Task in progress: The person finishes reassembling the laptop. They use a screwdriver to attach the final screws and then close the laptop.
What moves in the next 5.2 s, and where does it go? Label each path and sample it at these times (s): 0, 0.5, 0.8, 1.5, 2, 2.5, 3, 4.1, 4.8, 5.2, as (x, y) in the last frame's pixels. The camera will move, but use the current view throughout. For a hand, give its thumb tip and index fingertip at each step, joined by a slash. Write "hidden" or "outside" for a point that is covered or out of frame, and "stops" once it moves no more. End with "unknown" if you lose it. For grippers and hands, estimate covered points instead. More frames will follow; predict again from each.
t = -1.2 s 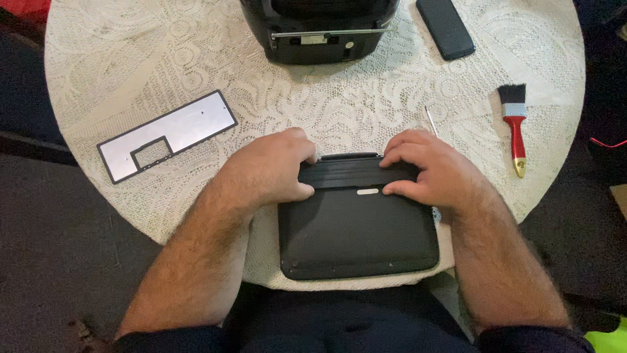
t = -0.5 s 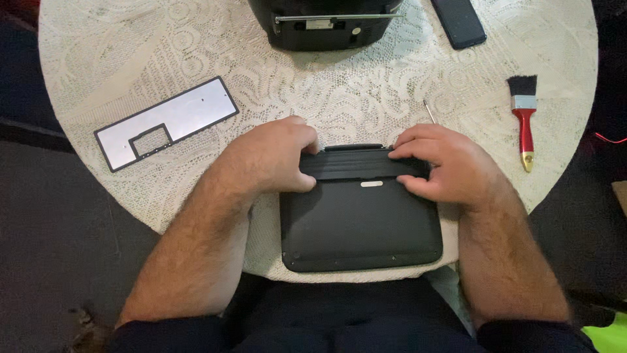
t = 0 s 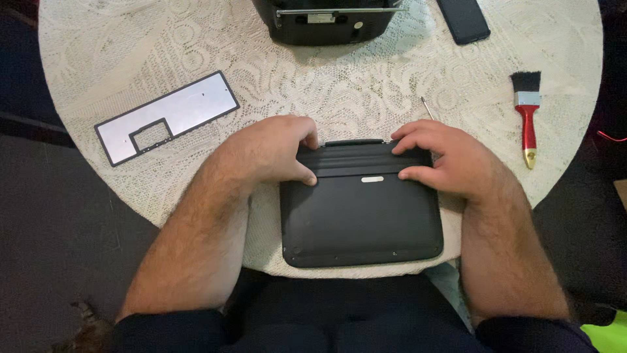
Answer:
small dark gray laptop: (362, 205) (361, 203) (361, 204) (348, 208) (335, 181) (232, 218) (231, 212) (344, 202) (344, 207) (340, 207)
left hand: (309, 182)/(312, 148) (311, 180)/(310, 143) (320, 173)/(320, 144) (365, 160)/(334, 142) (309, 137)/(309, 135) (211, 173)/(200, 161) (195, 352)/(149, 200) (283, 254)/(254, 176) (280, 274)/(265, 210) (273, 217)/(257, 179)
right hand: (396, 178)/(396, 153) (398, 171)/(394, 138) (382, 167)/(384, 139) (365, 156)/(373, 135) (415, 319)/(405, 211) (299, 285)/(291, 216) (321, 270)/(281, 226) (420, 263)/(421, 201) (419, 274)/(428, 207) (402, 254)/(449, 183)

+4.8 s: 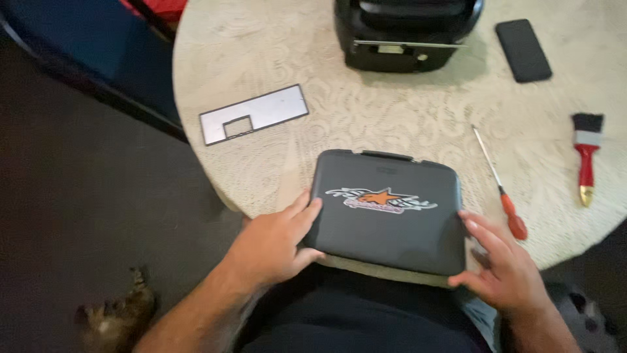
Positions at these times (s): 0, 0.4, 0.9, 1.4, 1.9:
small dark gray laptop: (386, 213) (382, 210) (387, 185) stops
left hand: (321, 256)/(317, 198) (329, 196)/(318, 167) (329, 62)/(316, 93) (247, 142)/(245, 100) (242, 139)/(244, 98)
right hand: (452, 287)/(469, 221) (437, 265)/(493, 203) (437, 272)/(451, 221) stops

